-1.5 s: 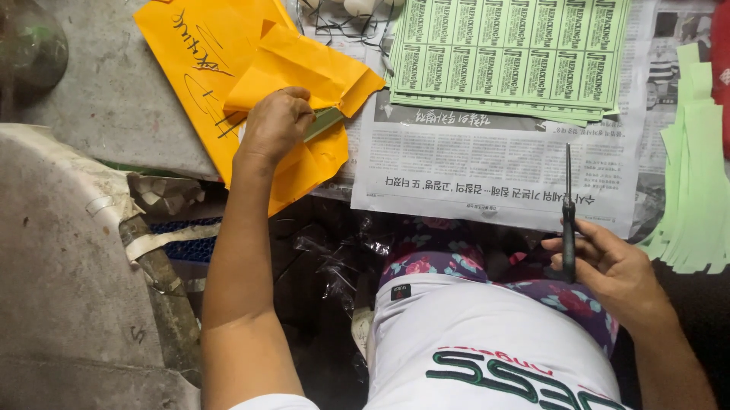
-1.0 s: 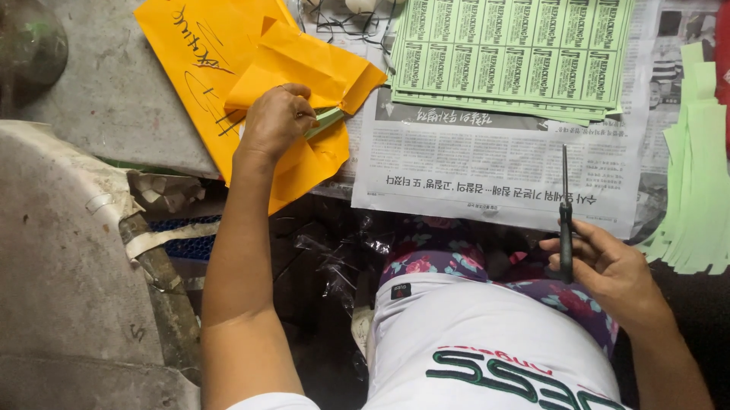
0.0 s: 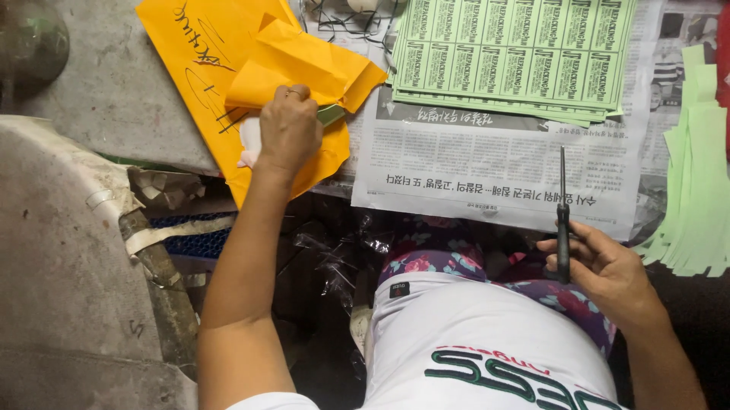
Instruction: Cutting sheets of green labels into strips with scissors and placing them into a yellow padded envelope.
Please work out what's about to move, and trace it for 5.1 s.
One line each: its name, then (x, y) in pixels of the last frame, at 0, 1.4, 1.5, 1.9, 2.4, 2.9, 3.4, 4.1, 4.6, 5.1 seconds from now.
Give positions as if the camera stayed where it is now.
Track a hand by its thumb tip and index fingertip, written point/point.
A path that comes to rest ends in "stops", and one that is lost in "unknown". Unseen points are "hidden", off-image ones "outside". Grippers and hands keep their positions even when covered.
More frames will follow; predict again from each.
black-handled scissors: (562, 219) (606, 195) (605, 191) (617, 180) (622, 181) (666, 188) (724, 301) (721, 256) (716, 253) (695, 250)
green label sheet: (330, 114) (464, 185) (479, 186) (489, 187) (492, 193) (495, 206) (506, 134) (529, 113) (525, 111) (525, 118)
left hand: (309, 118)/(306, 118) (569, 153)/(565, 164) (588, 148)/(580, 157) (539, 183)/(531, 181) (397, 220)/(396, 217) (414, 230)/(412, 219) (413, 179)/(402, 173) (436, 157)/(418, 158) (434, 156)/(402, 156) (437, 162)/(409, 162)
right hand: (561, 263)/(558, 223) (568, 225)/(613, 194) (573, 217)/(613, 189) (590, 212)/(620, 184) (592, 215)/(624, 185) (644, 226)/(661, 193) outside/(713, 300) outside/(686, 253) outside/(688, 252) (692, 297)/(676, 263)

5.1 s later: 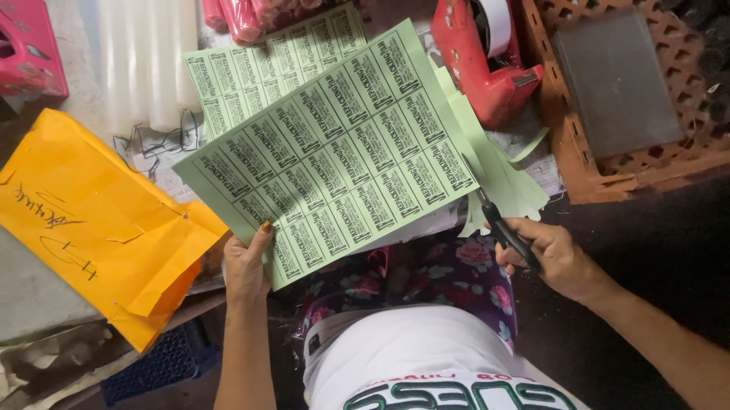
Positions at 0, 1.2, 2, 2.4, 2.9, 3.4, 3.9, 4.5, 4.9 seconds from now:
black-handled scissors: (493, 214) (505, 209) (510, 210) (512, 186) (509, 185) (505, 171) (497, 165) (482, 152) (462, 112)
green label sheet: (331, 161) (359, 179) (369, 189) (385, 199) (384, 197) (388, 203) (383, 203) (385, 204) (363, 218)
left hand: (268, 228)/(249, 236) (288, 237)/(287, 232) (301, 243)/(302, 243) (302, 249)/(306, 244) (308, 247)/(310, 244) (304, 252)/(308, 250) (306, 249)/(309, 254) (314, 246)/(315, 250) (284, 247)/(291, 234)
right hand: (505, 254)/(488, 230) (516, 242)/(493, 222) (512, 235)/(492, 220) (524, 215)/(490, 198) (520, 214)/(509, 220) (513, 193)/(486, 179) (501, 196)/(481, 182) (476, 161)/(472, 161) (448, 164)/(463, 94)

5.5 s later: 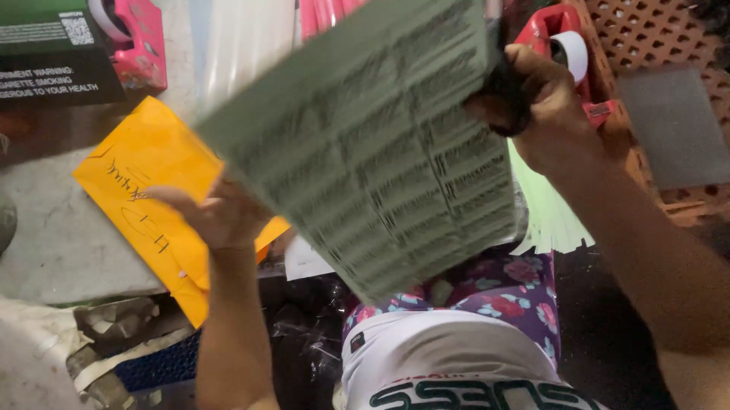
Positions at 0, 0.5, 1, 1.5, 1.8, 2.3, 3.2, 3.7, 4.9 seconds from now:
black-handled scissors: (500, 71) (459, 147) (493, 158) (535, 215) (543, 246) (516, 249) (570, 230) (562, 226) (568, 232)
green label sheet: (382, 154) (386, 196) (377, 218) (361, 222) (357, 201) (375, 184) (391, 176) (393, 174) (421, 189)
left hand: (154, 190)/(242, 153) (346, 277)/(362, 264) (352, 269)/(347, 269) (330, 277)/(324, 292) (314, 262)/(297, 273) (316, 247)/(312, 232) (336, 233)/(314, 226) (341, 232)/(312, 237) (362, 232)/(358, 234)
right hand: (462, 106)/(478, 73) (420, 162)/(440, 160) (471, 187)/(489, 168) (535, 248)/(530, 224) (556, 284)/(541, 252) (523, 274)/(514, 255) (589, 265)/(552, 236) (578, 262)/(549, 238) (576, 265)/(553, 244)

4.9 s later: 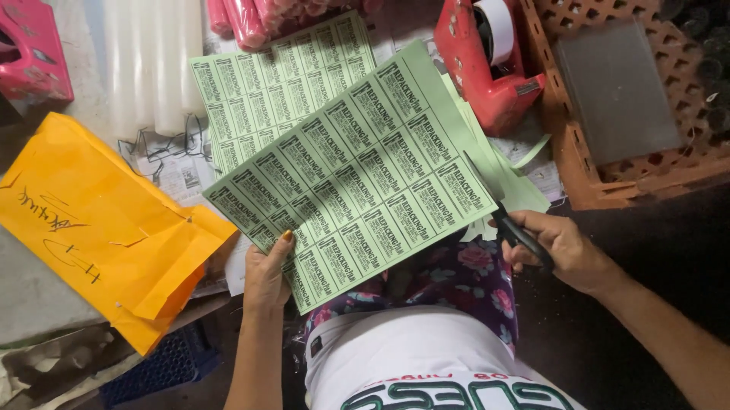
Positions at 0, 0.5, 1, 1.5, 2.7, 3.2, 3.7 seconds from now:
black-handled scissors: (503, 216) (505, 214) (512, 217) (504, 206) (500, 179) (496, 164) (482, 149)
green label sheet: (354, 182) (363, 190) (372, 198) (380, 208) (390, 217) (396, 223) (394, 211)
left hand: (293, 236)/(290, 238) (296, 240)/(295, 236) (309, 245)/(305, 251) (307, 247)/(307, 256) (320, 251)/(314, 260) (326, 249)/(326, 250) (332, 239)/(331, 238)
right hand: (510, 253)/(492, 229) (514, 249)/(494, 235) (508, 246)/(492, 220) (530, 232)/(491, 220) (502, 205)/(486, 197) (492, 183)/(481, 180) (477, 169)/(475, 165)

